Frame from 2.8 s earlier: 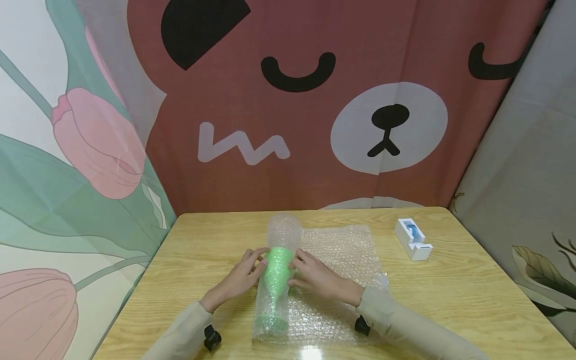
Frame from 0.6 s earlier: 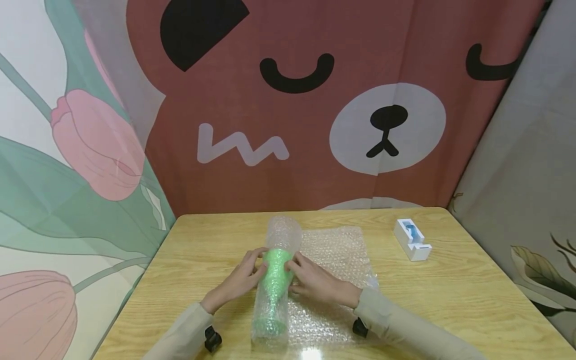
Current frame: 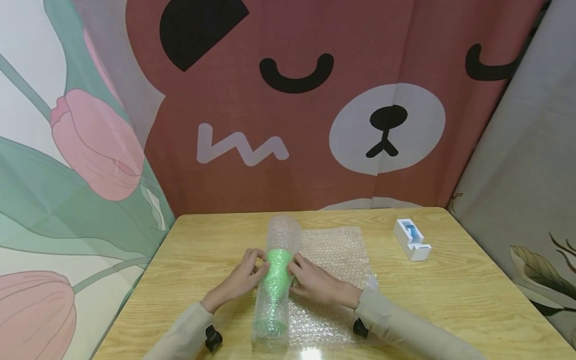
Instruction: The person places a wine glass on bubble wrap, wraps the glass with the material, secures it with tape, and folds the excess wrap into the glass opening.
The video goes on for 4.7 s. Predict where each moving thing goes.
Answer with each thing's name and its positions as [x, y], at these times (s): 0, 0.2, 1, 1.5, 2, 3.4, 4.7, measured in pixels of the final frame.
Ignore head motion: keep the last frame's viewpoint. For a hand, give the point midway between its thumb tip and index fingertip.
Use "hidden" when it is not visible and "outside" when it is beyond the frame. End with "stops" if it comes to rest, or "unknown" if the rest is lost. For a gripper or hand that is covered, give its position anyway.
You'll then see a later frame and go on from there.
right hand: [292, 285] [292, 285] [291, 282] [291, 284] [295, 278] stops

